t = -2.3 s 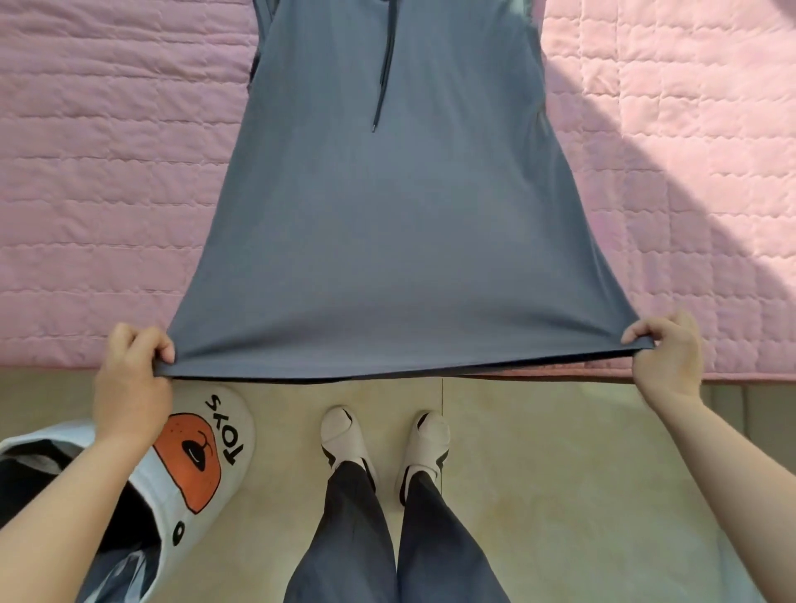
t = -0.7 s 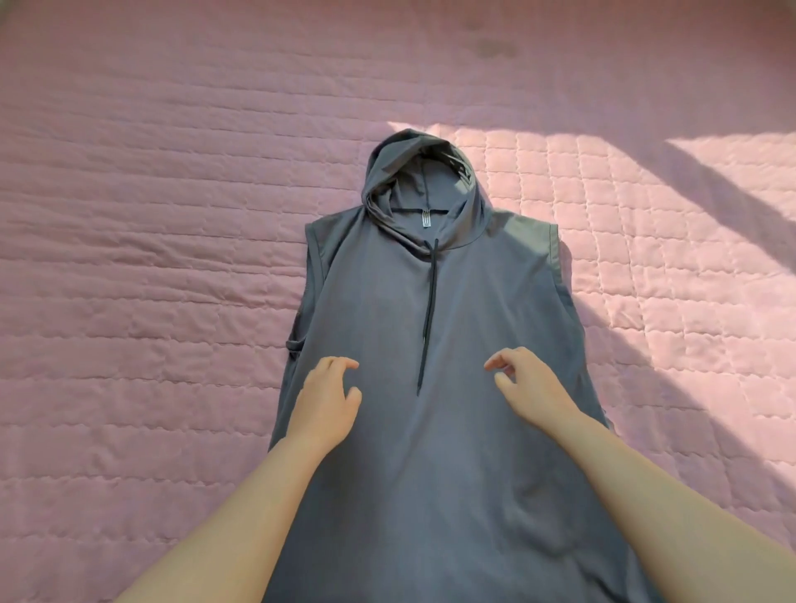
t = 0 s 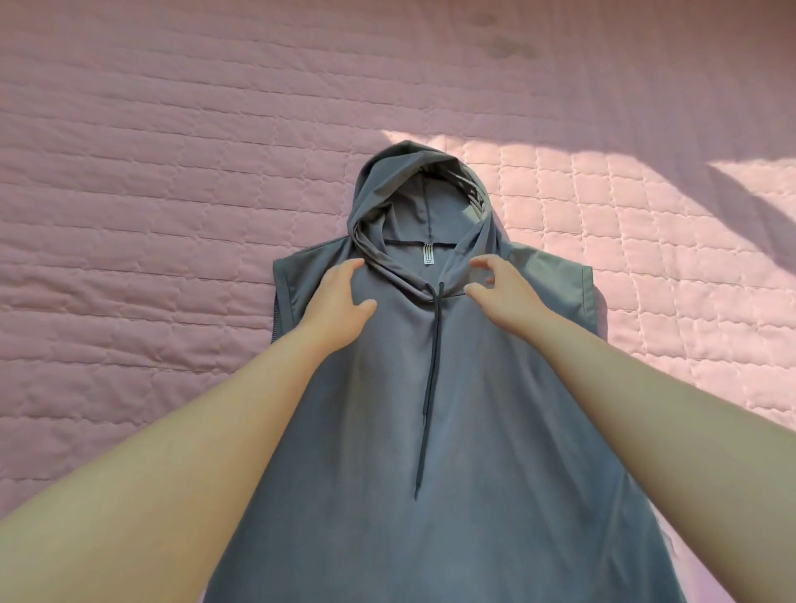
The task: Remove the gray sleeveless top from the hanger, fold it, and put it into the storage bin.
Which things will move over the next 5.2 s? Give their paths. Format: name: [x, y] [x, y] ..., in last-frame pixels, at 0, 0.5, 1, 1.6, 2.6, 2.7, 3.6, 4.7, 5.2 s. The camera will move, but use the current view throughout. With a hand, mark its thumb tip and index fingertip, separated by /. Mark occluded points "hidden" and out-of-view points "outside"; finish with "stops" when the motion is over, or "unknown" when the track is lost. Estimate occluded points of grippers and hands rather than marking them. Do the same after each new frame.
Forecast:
gray sleeveless hooded top: [433, 479] [435, 469] [432, 450] [433, 448] [446, 449] [447, 463] [447, 526] [403, 506] [443, 528]
left hand: [371, 298]/[358, 258] [390, 248]/[352, 224] [328, 213]/[351, 189] [354, 236]/[363, 221] [343, 193]/[366, 190] [328, 260]/[357, 260] [320, 480]/[337, 435] [283, 547]/[253, 526] outside/[327, 599]
right hand: [470, 284]/[469, 260] [466, 231]/[471, 237] [511, 216]/[498, 209] [527, 230]/[511, 226] [553, 204]/[542, 191] [561, 276]/[536, 267] [469, 429]/[453, 400] [274, 373]/[304, 351] [343, 361]/[345, 356]

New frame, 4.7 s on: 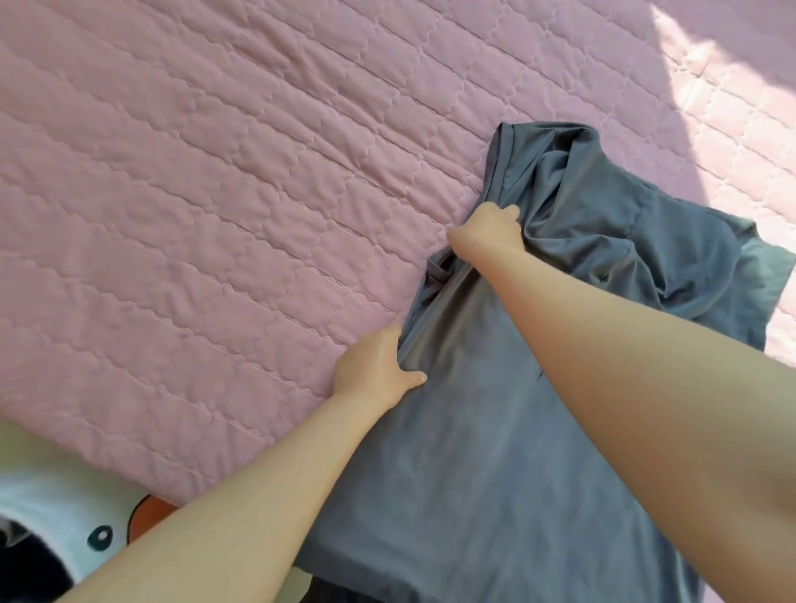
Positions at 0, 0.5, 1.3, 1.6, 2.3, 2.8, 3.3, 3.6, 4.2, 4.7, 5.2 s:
gray sleeveless hooded top: [535, 385] [581, 415] [618, 412] [633, 410] [616, 410] [622, 426] [625, 481] [607, 490] [596, 482] [629, 480] [628, 471]
left hand: [424, 371]/[399, 345] [453, 461]/[467, 421] [509, 476]/[528, 481] [511, 464]/[536, 453] [461, 566]/[475, 530] [467, 559]/[473, 531] outside outside/[381, 580] outside outside [687, 552]/[659, 523]
right hand: [454, 226]/[481, 219] [536, 243]/[549, 238] [649, 182]/[649, 189] [624, 205]/[674, 165] [556, 379]/[612, 346] [490, 501]/[497, 495] [474, 579]/[484, 580] outside/[463, 602] outside outside outside

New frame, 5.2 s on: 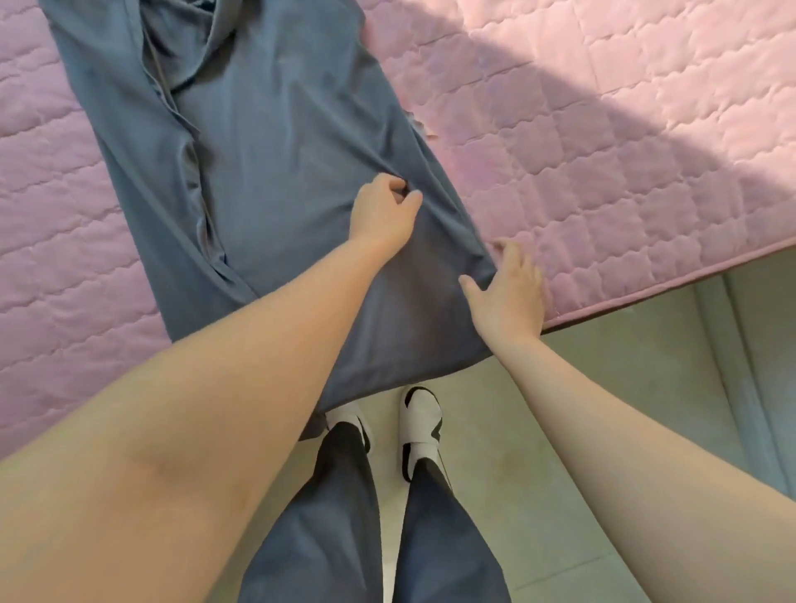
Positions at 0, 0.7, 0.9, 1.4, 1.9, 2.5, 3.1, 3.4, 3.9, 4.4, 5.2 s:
gray sleeveless hooded top: [292, 174] [226, 148] [218, 158] [204, 145] [204, 128] [178, 101] [182, 123] [197, 139] [203, 148] [203, 148] [218, 195]
left hand: [413, 188]/[399, 190] [282, 216]/[286, 214] [312, 244]/[296, 248] [281, 159]/[266, 158] [277, 54]/outside [245, 10]/outside [198, 80]/[187, 70] [191, 98]/[165, 66] [214, 173]/[214, 123] [202, 357]/[223, 308] [234, 429]/[262, 366]
right hand: [466, 274]/[498, 243] [341, 380]/[326, 319] [343, 331]/[331, 325] [285, 81]/[289, 80] outside outside outside [169, 23]/outside [253, 166]/[243, 126] [366, 298]/[322, 273] [414, 351]/[357, 360]

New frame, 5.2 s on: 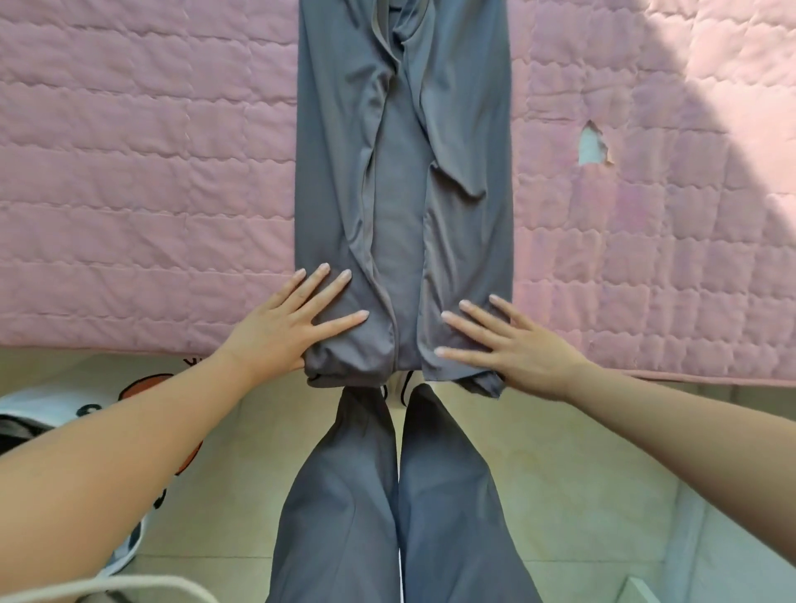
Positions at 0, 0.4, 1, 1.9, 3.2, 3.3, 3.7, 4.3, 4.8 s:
gray sleeveless hooded top: [403, 137] [406, 142] [408, 141] [407, 81] [399, 93] [398, 121] [399, 68] [404, 55] [404, 73]
left hand: [305, 351]/[359, 308] [298, 344]/[364, 334] [296, 331]/[364, 306] [308, 104]/[318, 107] [270, 237]/[368, 193] [271, 262]/[367, 222] [310, 141]/[319, 129] outside [317, 40]/[315, 44]
right hand: [503, 351]/[445, 337] [518, 370]/[451, 342] [509, 322]/[446, 304] [497, 116]/[485, 117] [496, 237]/[433, 194] [501, 261]/[432, 223] [513, 138]/[492, 127] outside/[519, 10] [477, 43]/[485, 40]

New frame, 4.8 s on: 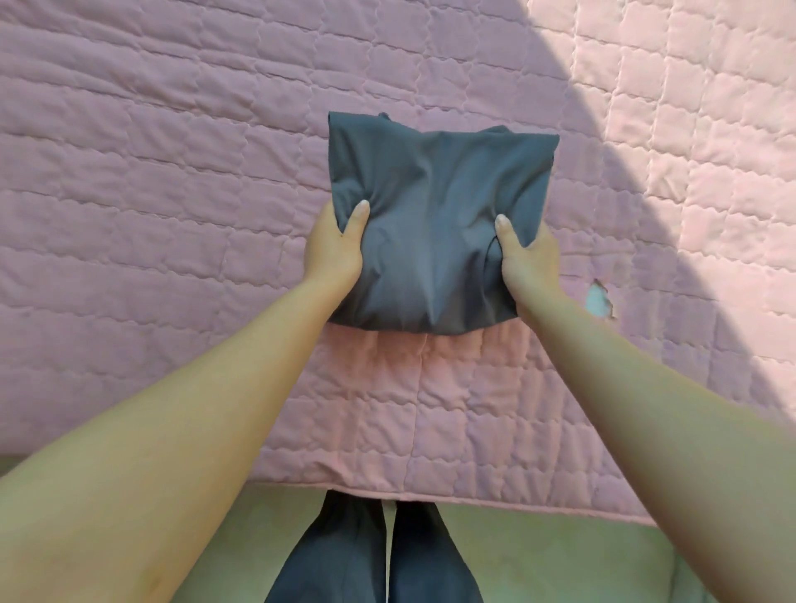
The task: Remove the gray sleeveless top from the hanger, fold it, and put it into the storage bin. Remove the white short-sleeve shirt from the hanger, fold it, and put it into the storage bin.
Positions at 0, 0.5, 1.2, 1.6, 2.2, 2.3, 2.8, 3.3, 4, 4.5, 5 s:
gray sleeveless hooded top: [433, 226] [295, 407] outside outside [21, 586] [6, 601] [71, 550] outside outside hidden hidden
left hand: [360, 203]/[355, 198] [217, 402]/[213, 382] outside outside outside [84, 591]/outside [143, 568]/[63, 564] outside unknown
right hand: [503, 219]/[507, 211] [382, 329]/[390, 313] outside outside [77, 491]/[67, 454] [77, 516]/[20, 500] [142, 471]/[86, 479] outside unknown

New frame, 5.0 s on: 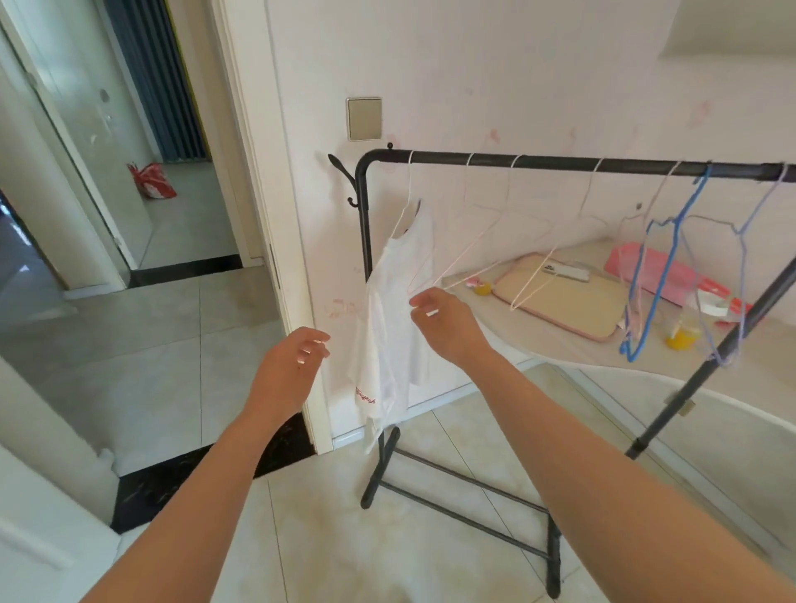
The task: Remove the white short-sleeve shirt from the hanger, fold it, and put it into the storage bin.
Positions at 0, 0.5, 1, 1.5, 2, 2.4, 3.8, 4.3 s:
white shirt: [393, 329] [393, 329] [398, 328] [409, 319] [411, 335] [406, 361] [337, 349] [331, 347]
white wire hanger: [405, 221] [405, 221] [411, 219] [424, 195] [423, 225] [421, 260] [388, 246] [383, 268]
left hand: [319, 345]/[330, 340] [356, 264]/[361, 262] [401, 215]/[407, 208] [414, 194]/[421, 193] [400, 229]/[404, 229] [379, 247]/[379, 252] [331, 246]/[330, 258] [335, 245]/[327, 254]
right hand: [417, 311]/[410, 306] [398, 226]/[407, 219] [411, 198]/[411, 209] [422, 187]/[416, 196] [417, 212]/[418, 221] [423, 246]/[424, 254] [413, 233]/[404, 246] [399, 236]/[391, 242]

